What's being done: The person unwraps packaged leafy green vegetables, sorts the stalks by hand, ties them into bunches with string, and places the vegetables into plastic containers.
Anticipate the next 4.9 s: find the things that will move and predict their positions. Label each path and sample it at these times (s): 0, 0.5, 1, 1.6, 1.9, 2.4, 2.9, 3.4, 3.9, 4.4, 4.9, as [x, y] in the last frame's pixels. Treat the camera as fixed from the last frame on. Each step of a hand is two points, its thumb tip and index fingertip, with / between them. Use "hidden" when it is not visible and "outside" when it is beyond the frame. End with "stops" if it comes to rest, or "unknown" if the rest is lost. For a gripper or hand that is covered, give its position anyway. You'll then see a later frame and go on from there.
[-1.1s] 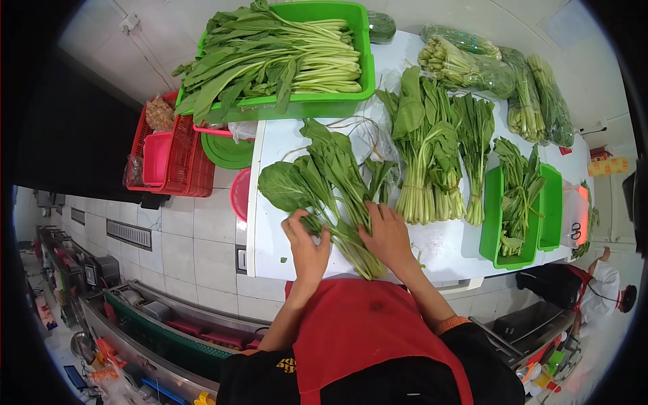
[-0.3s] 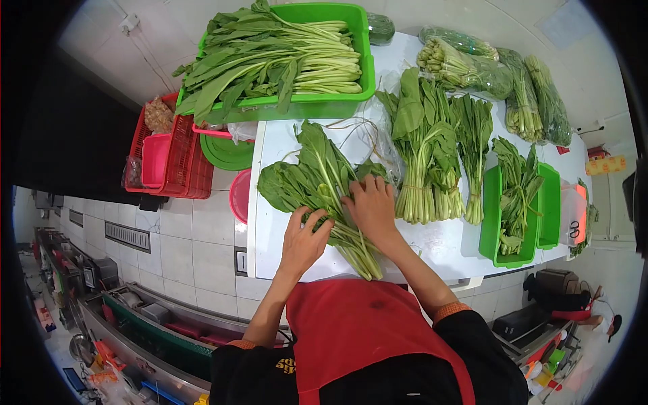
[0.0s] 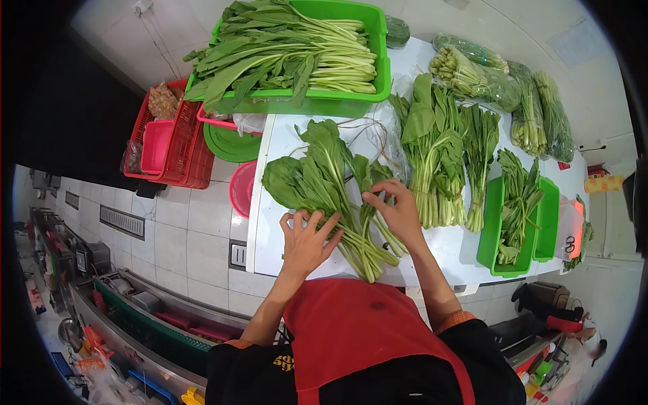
loose bunch of leafy greens: [326, 198] [325, 201] [325, 203] [327, 201] [326, 200] [326, 200] [320, 201] [324, 196] [393, 168] [372, 173] [274, 35]
long stalk with a broad leaf: [366, 197] [421, 196] [510, 207] hidden hidden hidden hidden hidden hidden hidden hidden
thin leafy stalk: hidden hidden hidden hidden [384, 218] [390, 218] [548, 201] hidden hidden hidden hidden
left hand: [336, 231]/[336, 215] [346, 248]/[360, 244] [340, 249]/[353, 241] [328, 225]/[328, 216] [361, 240]/[369, 231] [361, 248]/[365, 241] [337, 260]/[355, 249] [325, 248]/[322, 244] [331, 247]/[326, 244] [309, 155]/[371, 140] [177, 24]/[225, 7]
right hand: [365, 197]/[370, 193] [425, 181]/[427, 179] [528, 192]/[526, 188] [430, 222]/[431, 210] [406, 232]/[410, 218] [419, 236]/[419, 223] [546, 234]/[553, 226] [353, 250]/[377, 211] [410, 226]/[395, 226] [395, 240]/[387, 233] [380, 72]/[366, 40]

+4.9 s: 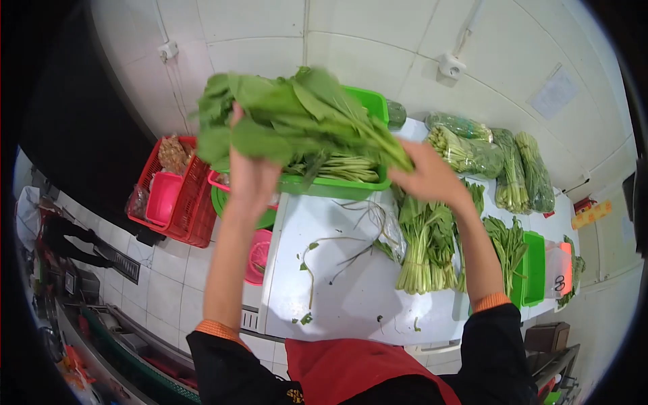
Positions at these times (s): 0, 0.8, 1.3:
brown tying string: [371, 221] [371, 221] [351, 219]
thin curved stem strand: [307, 265] [307, 265] [313, 239]
small leaf scrap: [384, 248] [382, 246] [366, 246]
left hand: [232, 109]/[268, 98] [301, 314]/[297, 286] [322, 265]/[318, 246]
right hand: [389, 173]/[378, 142] [387, 252]/[386, 231] [369, 245]/[364, 227]

